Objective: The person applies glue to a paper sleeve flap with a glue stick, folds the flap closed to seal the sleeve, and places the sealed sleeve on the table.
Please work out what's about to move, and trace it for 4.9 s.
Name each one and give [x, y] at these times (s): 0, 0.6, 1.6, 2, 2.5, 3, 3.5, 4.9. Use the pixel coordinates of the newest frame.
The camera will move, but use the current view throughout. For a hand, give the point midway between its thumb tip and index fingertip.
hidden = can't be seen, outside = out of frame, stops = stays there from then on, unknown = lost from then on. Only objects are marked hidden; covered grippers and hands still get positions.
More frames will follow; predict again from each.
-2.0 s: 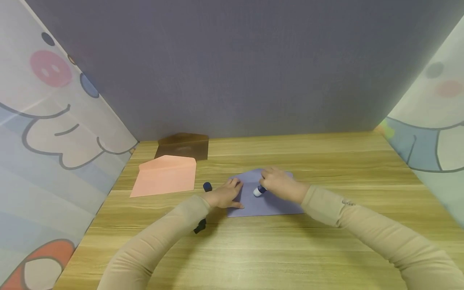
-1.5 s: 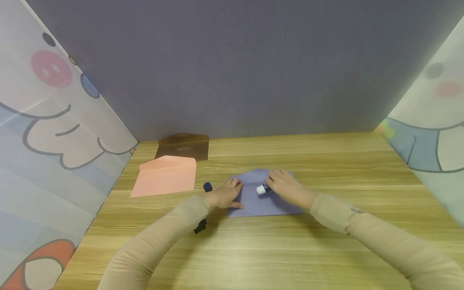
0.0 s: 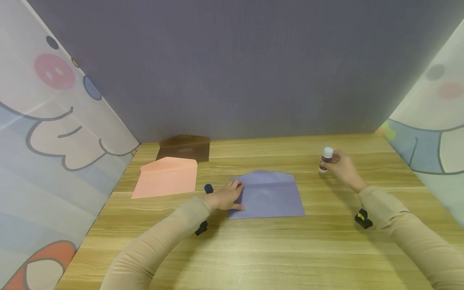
glue stick: [326, 160] [335, 163] stops
right hand: [330, 160] [340, 162] [342, 162] [354, 155] [331, 162] [296, 180] [287, 190] [286, 189]

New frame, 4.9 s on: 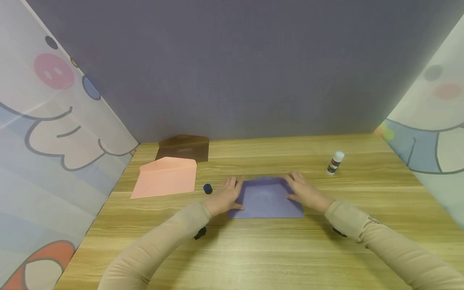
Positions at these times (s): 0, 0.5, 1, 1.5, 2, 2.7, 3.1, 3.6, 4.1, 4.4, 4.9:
right hand: [285, 189] [285, 193] [285, 197] [286, 197] [285, 199] [256, 204] [258, 206] [267, 205] [280, 202] [279, 205] [278, 205]

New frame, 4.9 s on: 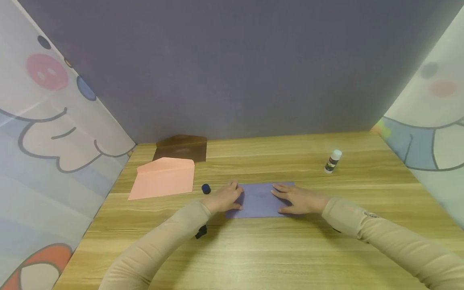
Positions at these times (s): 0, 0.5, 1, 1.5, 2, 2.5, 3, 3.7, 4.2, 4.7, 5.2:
purple envelope: [262, 200] [261, 200] [261, 202] [261, 202] [262, 200] [262, 200] [262, 200] [262, 200] [262, 198] [262, 184] [260, 172]
left hand: [242, 204] [242, 204] [242, 203] [242, 204] [242, 204] [242, 204] [242, 209] [238, 217] [239, 212] [238, 200] [240, 185]
right hand: [277, 205] [265, 209] [253, 208] [253, 209] [264, 209] [276, 204] [280, 205] [289, 216] [290, 212] [287, 198] [284, 184]

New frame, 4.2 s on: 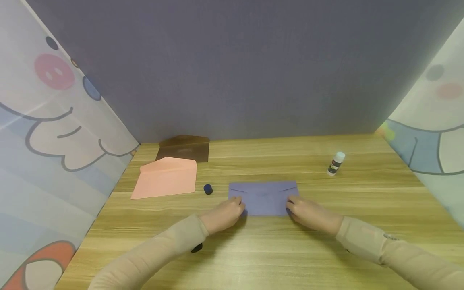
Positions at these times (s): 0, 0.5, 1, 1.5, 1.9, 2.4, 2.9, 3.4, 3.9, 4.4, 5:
purple envelope: [264, 199] [264, 186] [262, 174] [261, 164] [260, 157] [259, 154] stops
left hand: [240, 213] [240, 201] [242, 186] [242, 175] [241, 167] [241, 164] [242, 163] [243, 164] [237, 168] [220, 158] [186, 156]
right hand: [292, 214] [290, 200] [286, 185] [283, 175] [281, 168] [281, 163] [279, 162] [282, 166] [289, 165] [290, 172] [293, 185]

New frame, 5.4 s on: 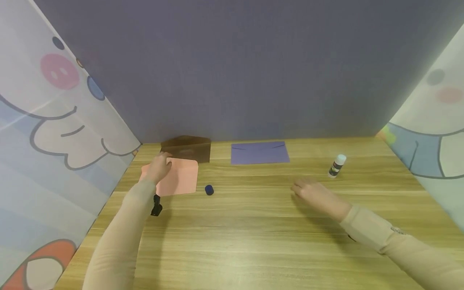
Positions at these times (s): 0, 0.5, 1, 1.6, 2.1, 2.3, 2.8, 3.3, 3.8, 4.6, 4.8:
pink envelope: [171, 179] [170, 178] [170, 178] [175, 178] [177, 174] [180, 169] [196, 154] [226, 155] [253, 174] [271, 198] [272, 203]
left hand: [166, 160] [157, 162] [156, 165] [152, 169] [152, 162] [153, 155] [165, 141] [196, 139] [229, 153] [254, 176] [255, 180]
right hand: [298, 194] [302, 199] [304, 200] [305, 199] [307, 199] [308, 199] [309, 197] [311, 193] [315, 190] stops

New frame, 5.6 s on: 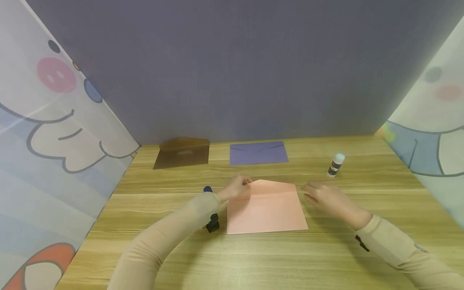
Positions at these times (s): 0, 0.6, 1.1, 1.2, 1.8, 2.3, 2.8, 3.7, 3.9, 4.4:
left hand: [251, 187] [250, 187] [243, 207] [243, 209] [244, 214] [243, 208] [243, 205] stops
right hand: [308, 196] [302, 200] [292, 207] [291, 208] [289, 209] [287, 203] [285, 199] [284, 197] [286, 198] [313, 185]

